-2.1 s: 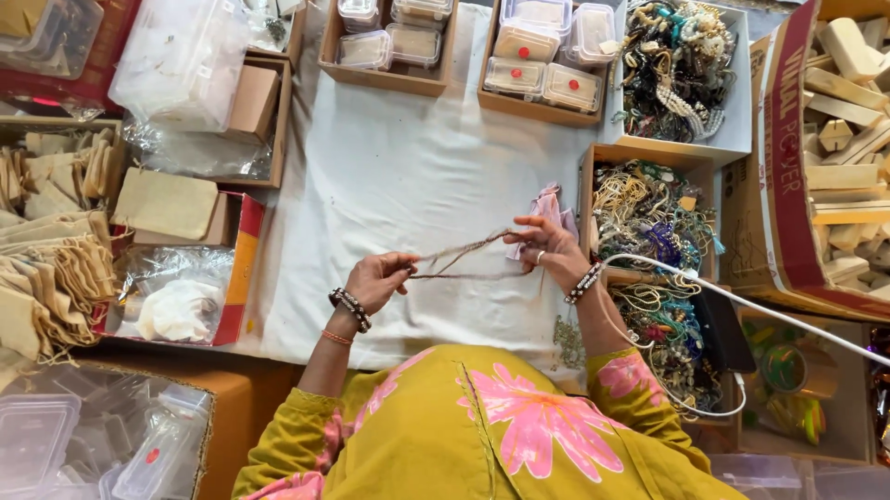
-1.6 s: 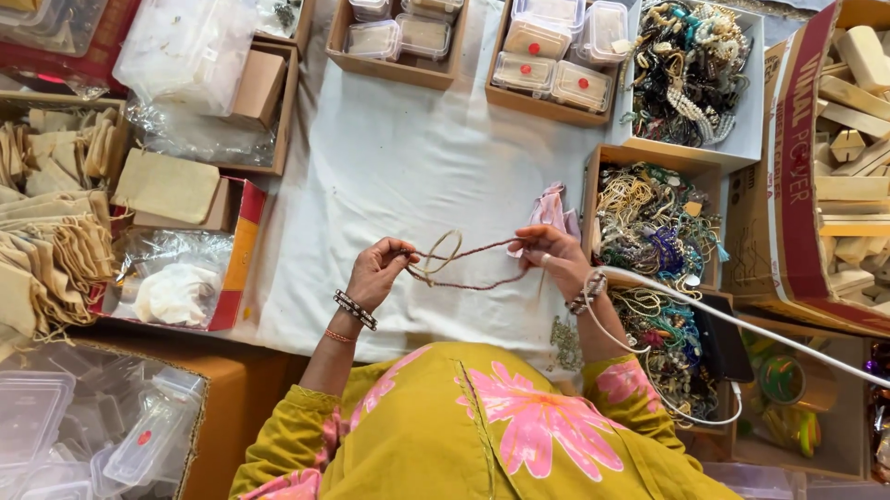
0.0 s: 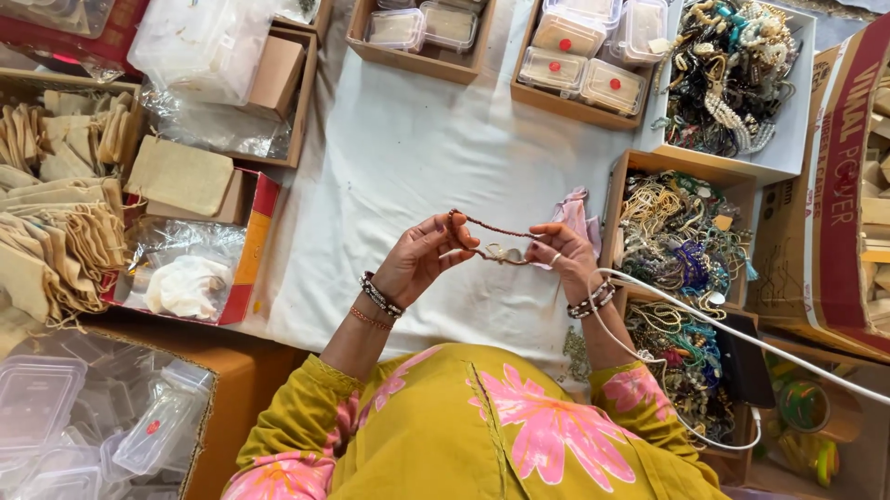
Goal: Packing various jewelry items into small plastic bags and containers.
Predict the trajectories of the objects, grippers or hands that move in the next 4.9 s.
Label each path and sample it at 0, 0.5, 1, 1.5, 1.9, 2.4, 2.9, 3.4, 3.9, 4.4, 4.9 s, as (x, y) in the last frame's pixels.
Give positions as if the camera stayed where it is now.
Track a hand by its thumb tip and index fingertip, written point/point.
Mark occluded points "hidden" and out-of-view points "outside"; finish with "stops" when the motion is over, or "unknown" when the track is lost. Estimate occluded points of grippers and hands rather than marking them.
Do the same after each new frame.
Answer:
brown beaded necklace: (494, 243) (498, 243) (480, 253) (486, 256) (479, 265) (479, 253) (480, 262) (476, 253) (468, 258) (489, 258) (447, 252)
left hand: (440, 228)/(462, 221) (494, 238)/(517, 225) (444, 213)/(460, 199) (449, 226)/(467, 222) (460, 242)/(470, 227) (456, 241)/(483, 238) (474, 268)/(485, 270) (458, 246)/(479, 247) (464, 260)/(475, 243) (461, 267)/(473, 267) (439, 233)/(445, 211)
right hand: (536, 245)/(534, 231) (471, 278)/(477, 249) (504, 263)/(501, 241) (500, 260)/(494, 255) (490, 280)/(483, 268) (498, 268)/(493, 262) (491, 274)/(491, 264) (490, 267)/(490, 256) (486, 284)/(483, 275) (532, 237)/(527, 235) (466, 300)/(468, 289)

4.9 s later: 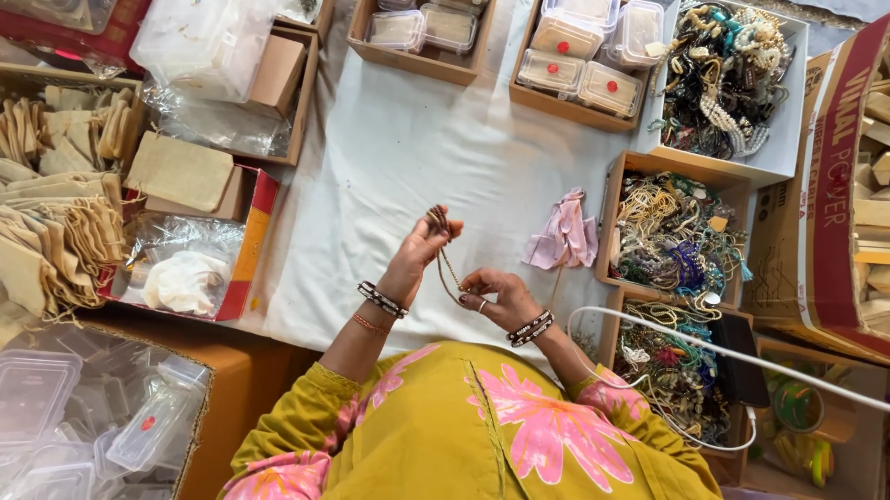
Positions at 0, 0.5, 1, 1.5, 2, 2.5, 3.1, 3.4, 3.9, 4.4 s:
brown beaded necklace: (445, 250) (474, 265) (444, 238) (438, 244) stops
left hand: (437, 230)/(444, 209) (472, 274)/(479, 271) (450, 249)/(448, 247) (441, 267)/(433, 250) (438, 247)/(424, 215) (433, 243)/(422, 234) (425, 239)/(415, 230) (429, 243)/(417, 224) (414, 244)/(402, 223) (374, 260)/(358, 233)
right hand: (465, 298)/(467, 287) (486, 264)/(482, 251) (497, 260)/(497, 253) (502, 281)/(502, 270) (502, 281)/(503, 270) (496, 279)/(496, 266) (448, 273)/(445, 253) (446, 276)/(440, 252) (462, 278)/(463, 241) (475, 276)/(478, 246)

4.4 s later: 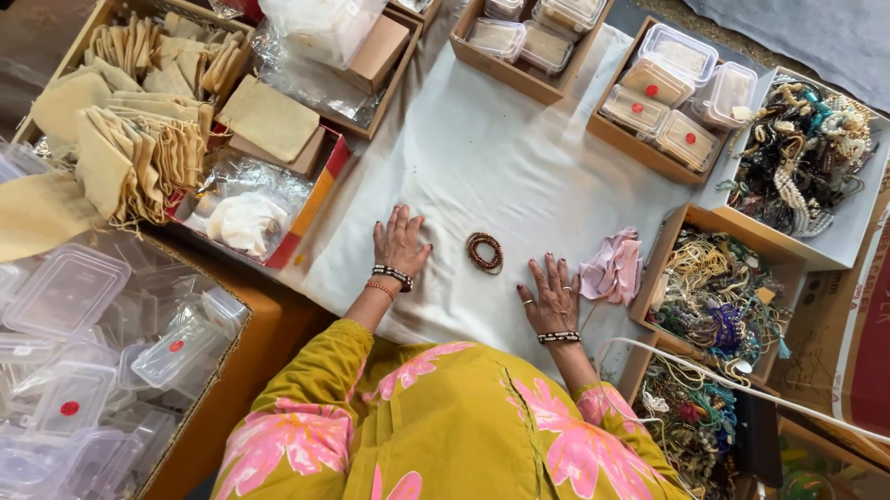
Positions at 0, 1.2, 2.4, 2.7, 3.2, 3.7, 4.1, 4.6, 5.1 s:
brown beaded necklace: (484, 251) (484, 251) (484, 251) (484, 251) (484, 251) (484, 244) (491, 266) stops
small beige drawstring pouch: hidden (252, 87) (329, 79) (461, 202) (448, 200) (445, 199) stops
left hand: (427, 248)/(419, 218) (253, 86)/(253, 83) (326, 90)/(326, 89) (444, 175)/(444, 173) (448, 243)/(453, 214) (448, 246)/(454, 213) (443, 233)/(442, 217) (440, 223)/(441, 216) (439, 221)/(442, 223)
right hand: (521, 289)/(533, 261) (519, 282)/(532, 254) (521, 281)/(535, 254) (520, 280)/(534, 253) (523, 282)/(537, 255) (477, 270)/(479, 239) (500, 282)/(490, 268) (492, 283)/(489, 262) (492, 276)/(489, 265)

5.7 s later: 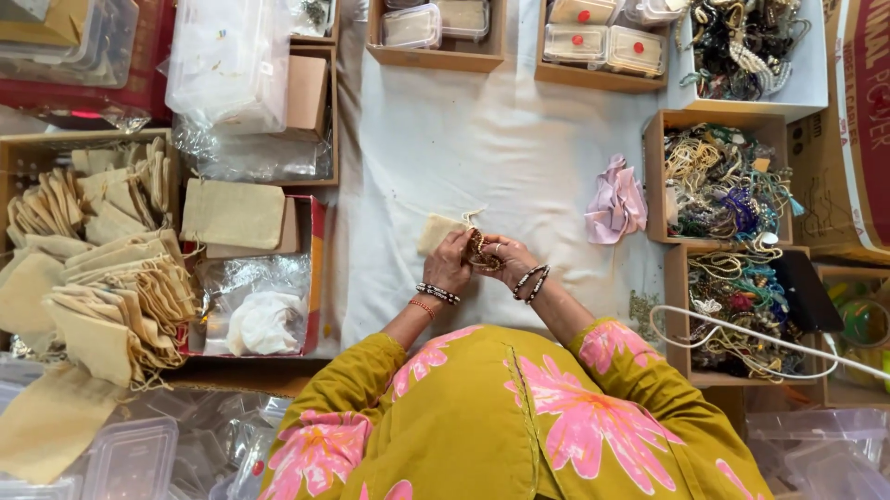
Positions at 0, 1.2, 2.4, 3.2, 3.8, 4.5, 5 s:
small beige drawstring pouch: (442, 233) (459, 236) (456, 248) (465, 235) (486, 236) (495, 249) (490, 254)
left hand: (464, 256)/(473, 229) (482, 261)/(490, 229) (475, 261)/(469, 228) (478, 243)/(472, 243) (488, 246)/(482, 244) (482, 247)/(480, 249) (476, 244)/(476, 248)
right hand: (487, 247)/(479, 240) (490, 253)/(486, 247) (493, 255)/(488, 247) (503, 247)/(495, 234) (504, 245)/(499, 233) (532, 236)/(529, 215) (518, 261)/(513, 250)

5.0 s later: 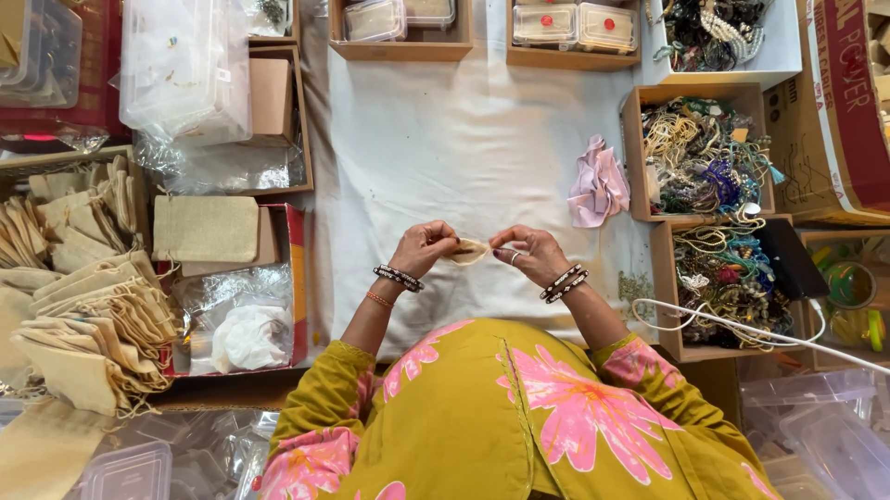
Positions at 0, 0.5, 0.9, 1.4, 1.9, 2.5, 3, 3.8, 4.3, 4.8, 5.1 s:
small beige drawstring pouch: (469, 251) (475, 249) (483, 206) (481, 241) (474, 243) (475, 247) (474, 247) (481, 246) (479, 236) (480, 239) (475, 254)
left hand: (453, 243)/(453, 248) (466, 257)/(468, 249) (462, 224)/(462, 214) (474, 244)/(476, 233) (459, 236)/(460, 229) (461, 240)/(463, 240) (458, 239)/(460, 240) (473, 250)/(475, 248) (465, 247)/(474, 234) (467, 246)/(476, 235) (459, 239)/(466, 223)
right hand: (496, 257)/(491, 246) (496, 256)/(490, 248) (505, 222)/(503, 213) (497, 244)/(494, 234) (485, 260)/(480, 252) (485, 262)/(478, 242) (486, 261)/(479, 245) (491, 257)/(484, 250) (499, 259)/(486, 254) (495, 257)/(490, 243) (490, 257)/(493, 242)

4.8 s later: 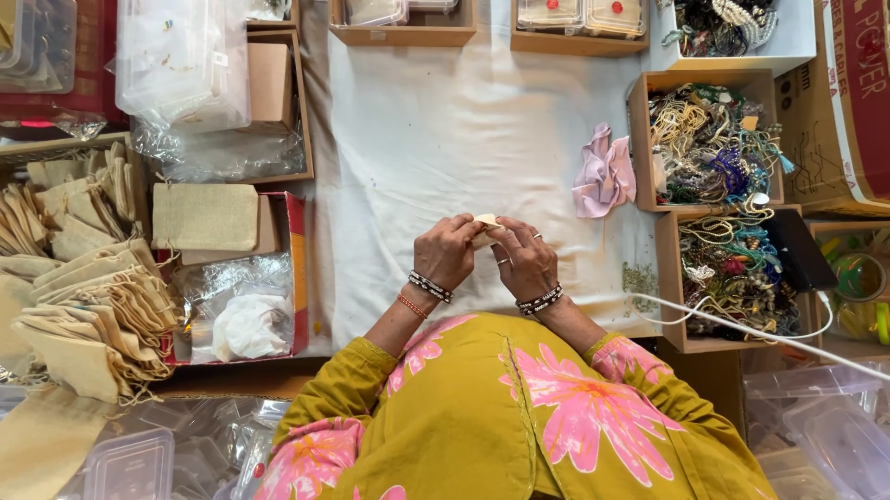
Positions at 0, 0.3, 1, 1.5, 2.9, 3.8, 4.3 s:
small beige drawstring pouch: (484, 228) (479, 244) (489, 209) (480, 208) stops
small clear plastic container: hidden hidden hidden hidden (285, 409) (279, 433) (339, 295)
left hand: (471, 235)/(480, 224) (463, 228)/(470, 211) (492, 234)/(497, 196) (490, 253)/(493, 215) (405, 250)/(386, 223) (307, 435)/(242, 422) (351, 334)/(285, 271)
right hand: (499, 247)/(494, 232) (494, 246)/(498, 231) (518, 252)/(522, 224) (516, 249)/(518, 221) (521, 250)/(517, 219) (524, 251)/(520, 220) (524, 255)/(521, 225)

